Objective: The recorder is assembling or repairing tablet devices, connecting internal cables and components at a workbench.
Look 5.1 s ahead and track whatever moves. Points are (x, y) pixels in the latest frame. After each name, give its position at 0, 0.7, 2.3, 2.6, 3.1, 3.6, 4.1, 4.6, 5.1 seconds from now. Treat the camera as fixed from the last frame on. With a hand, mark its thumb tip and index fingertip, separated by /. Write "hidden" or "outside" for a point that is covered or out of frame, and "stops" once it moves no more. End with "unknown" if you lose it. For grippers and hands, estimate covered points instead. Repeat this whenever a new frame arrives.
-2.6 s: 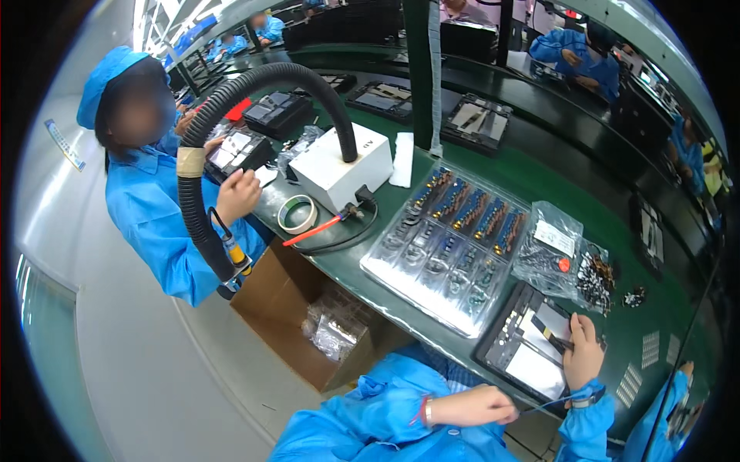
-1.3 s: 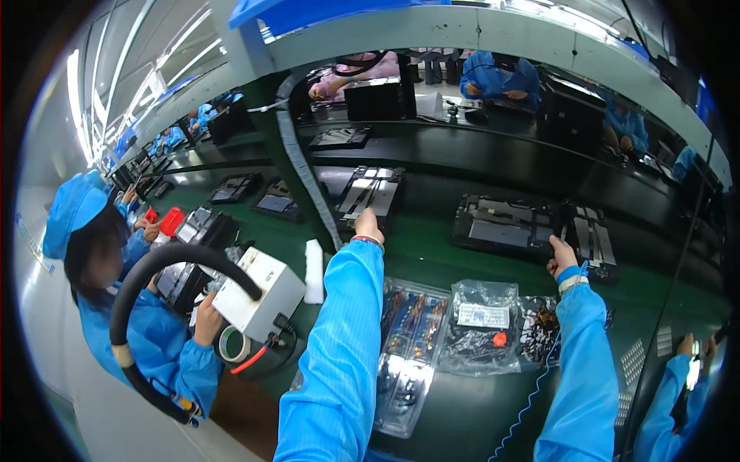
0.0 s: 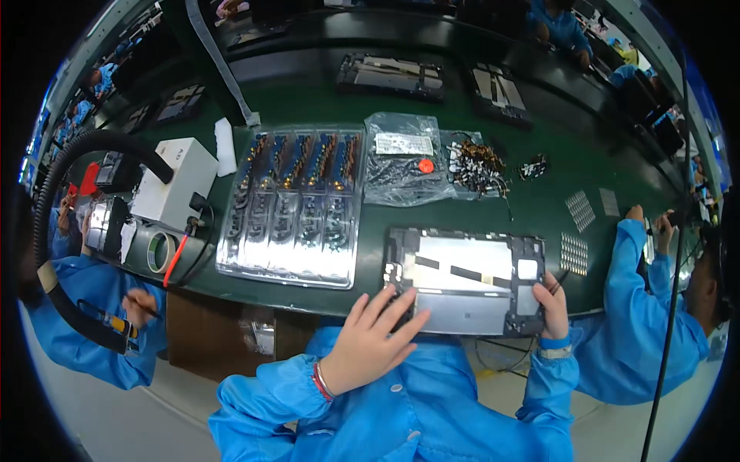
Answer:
open-backed tablet assembly: (465, 283) (435, 262) stops
black tweezers: (560, 281) (456, 187) (188, 318) (176, 324) (491, 199) (478, 226) (487, 226) (511, 213) (574, 302)
left hand: (406, 338)/(415, 299) (425, 241)/(407, 211) (173, 330)/(176, 312) (154, 345)/(152, 322) (431, 250)/(434, 229) (425, 233)/(436, 214) (423, 240)/(435, 216) (385, 303)/(392, 260) (249, 150)/(249, 145)
right hand: (534, 285)/(527, 264) (428, 198)/(425, 197) (171, 331)/(169, 331) (162, 335)/(161, 337) (467, 206)/(464, 197) (458, 227)/(455, 214) (464, 229)/(461, 215) (486, 218)/(482, 215) (557, 281)/(553, 278)

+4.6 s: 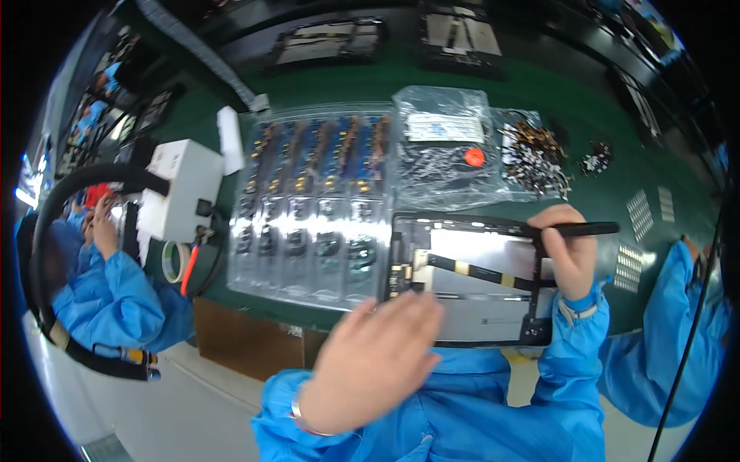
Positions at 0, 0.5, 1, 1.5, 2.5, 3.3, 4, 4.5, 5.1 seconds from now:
black tweezers: (575, 230) (623, 347) (528, 368) (468, 328) (416, 394) (424, 372) (453, 384) (483, 387) (624, 353)
black flex cable with small circuit board: hidden (258, 169) (228, 173) (408, 328) (383, 360) (373, 340) (396, 349) (428, 362) (465, 297)
left hand: (415, 339)/(428, 292) (255, 139)/(254, 134) (218, 161)/(211, 149) (401, 379)/(412, 378) (341, 359)/(347, 357) (350, 340)/(331, 316) (390, 346)/(382, 335) (362, 296)/(361, 280) (348, 161)/(360, 143)
right hand: (544, 232)/(540, 227) (611, 319)/(608, 316) (496, 352)/(486, 354) (415, 336)/(401, 319) (401, 370)/(395, 360) (397, 372)/(389, 353) (399, 361)/(402, 350) (427, 371)/(430, 362) (592, 315)/(597, 312)

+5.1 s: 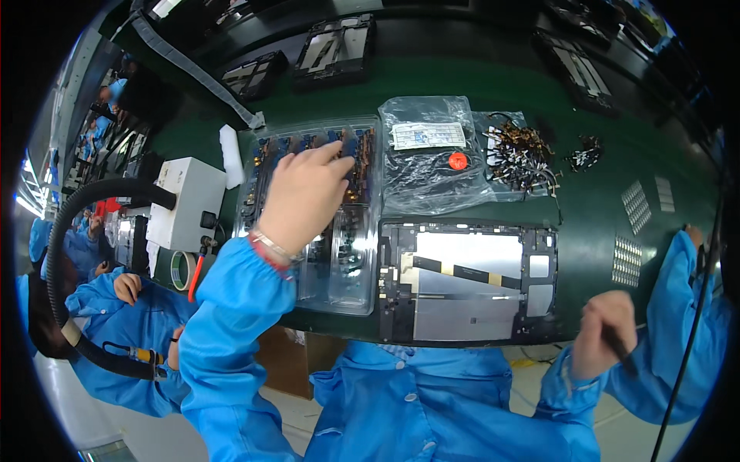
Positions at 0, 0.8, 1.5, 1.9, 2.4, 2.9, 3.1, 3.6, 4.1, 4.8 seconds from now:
open-backed tablet assembly: (467, 283) (467, 283) (467, 283) (467, 283) (467, 283) (464, 281) (463, 281) (478, 293) (563, 318) (602, 338)
black tweezers: (616, 345) (481, 280) (572, 255) (559, 266) (555, 275) (496, 255) (482, 260) (503, 259) hidden hidden
black flex cable with small circuit board: (447, 296) (480, 226) (521, 239) (516, 235) (527, 238) hidden hidden hidden hidden hidden
left hand: (336, 174)/(346, 157) (448, 235)/(484, 180) (436, 254)/(478, 221) (443, 262)/(473, 242) (485, 273)/(494, 257) (449, 408)/(471, 388) (450, 373)/(472, 354) (496, 352)/(501, 340) (534, 383)/(577, 363) (536, 366)/(562, 333)
right hand: (580, 309)/(585, 305) (492, 253)/(485, 235) (554, 247)/(555, 238) (548, 249)/(550, 231) (553, 251)/(561, 227) (507, 246)/(483, 219) (504, 244)/(481, 221) (516, 263)/(494, 237) (545, 271)/(559, 220) (596, 226)/(599, 173)

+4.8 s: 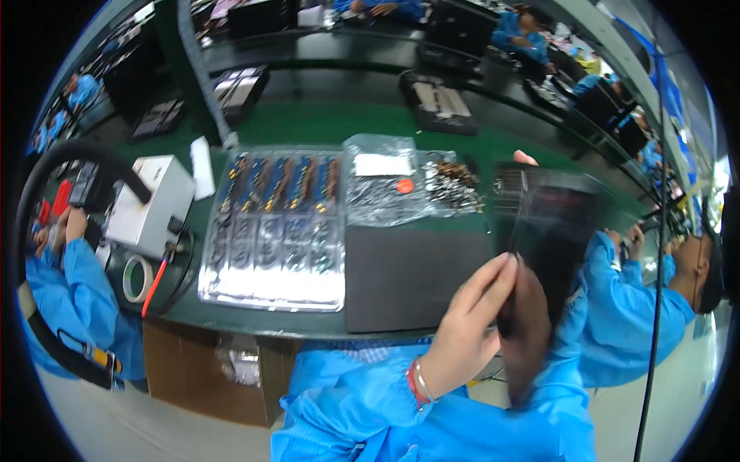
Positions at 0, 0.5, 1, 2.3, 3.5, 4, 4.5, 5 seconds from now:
open-backed tablet assembly: (543, 271) (423, 283) (424, 285) (296, 101) (267, 101) stops
open-backed tablet assembly: (439, 102) (439, 102) (439, 102) (439, 102) (443, 171) (439, 284) (416, 279) (416, 279)
black tweezers: hidden (448, 257) (517, 289) hidden (542, 259) (523, 287) (484, 249) (437, 208)
left hand: (497, 325)/(513, 284) (437, 342)/(447, 332) (346, 352)/(338, 326) (251, 348)/(242, 308) (371, 151)/(383, 156) (385, 320)/(386, 263) (422, 307)/(411, 266) (418, 258)/(403, 226)
right hand: (521, 208)/(519, 171) (458, 255)/(436, 240) (506, 289)/(507, 269) (353, 88)/(354, 93) (554, 247)/(516, 233) (501, 289)/(493, 272) (486, 238)/(476, 241) (419, 214)/(416, 204)

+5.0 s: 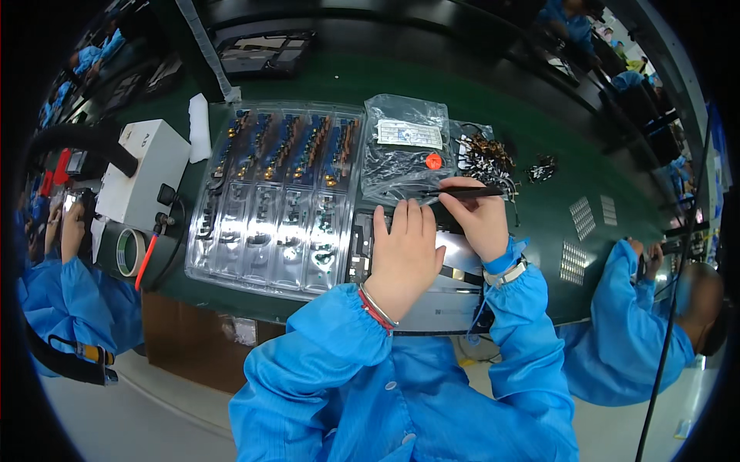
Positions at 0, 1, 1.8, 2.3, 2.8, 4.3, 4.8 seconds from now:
black tweezers: (465, 192) (514, 234) (158, 335) (467, 377) (484, 220) (559, 298) (532, 360)
left hand: (436, 245)/(424, 206) (429, 245)/(421, 205) (135, 352)/(135, 327) (248, 329)/(263, 294) (431, 250)/(436, 224) (419, 343)/(432, 324) (220, 125)/(223, 119)
right hand: (443, 196)/(441, 184) (491, 237)/(492, 230) (142, 342)/(142, 340) (404, 396)/(399, 382) (460, 225)/(459, 217) (531, 293)/(527, 295) (506, 347)/(498, 341)

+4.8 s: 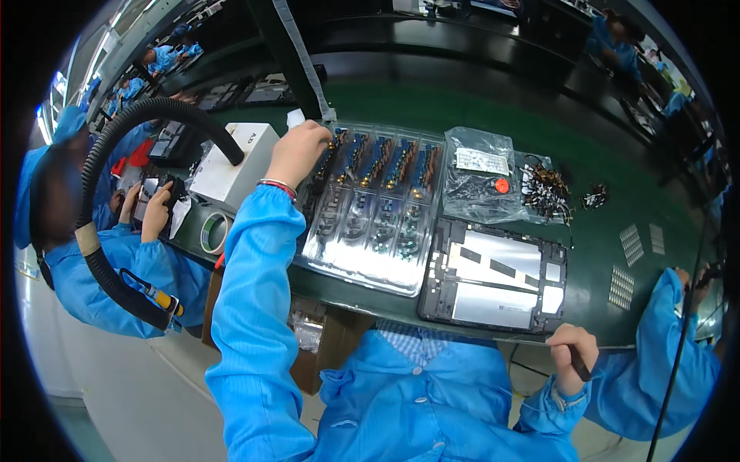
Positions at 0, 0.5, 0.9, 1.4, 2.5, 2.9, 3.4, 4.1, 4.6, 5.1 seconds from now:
black tweezers: (577, 360) (540, 338) (471, 296) (497, 325) (447, 356) (470, 360) (498, 352) (575, 315) (519, 262) (515, 271)
black flex cable with small circuit board: (325, 159) (322, 157) (420, 283) (470, 273) (403, 325) (433, 334) (454, 318) hidden hidden (521, 236)
left hand: (321, 139)/(324, 135) (313, 139)/(314, 132) (398, 320)/(414, 314) (456, 311)/(465, 293) (274, 332)/(272, 324) (409, 315)/(413, 294) (445, 325)/(450, 312) (394, 163)/(392, 161) (458, 193)/(471, 175) (489, 246)/(526, 212)
right hand: (555, 345)/(549, 342) (517, 331)/(504, 331) (441, 306)/(416, 302) (456, 323)/(454, 299) (424, 363)/(409, 342) (439, 363)/(431, 339) (450, 336)/(457, 318) (537, 306)/(539, 299) (526, 249)/(524, 236) (517, 256)/(514, 242)

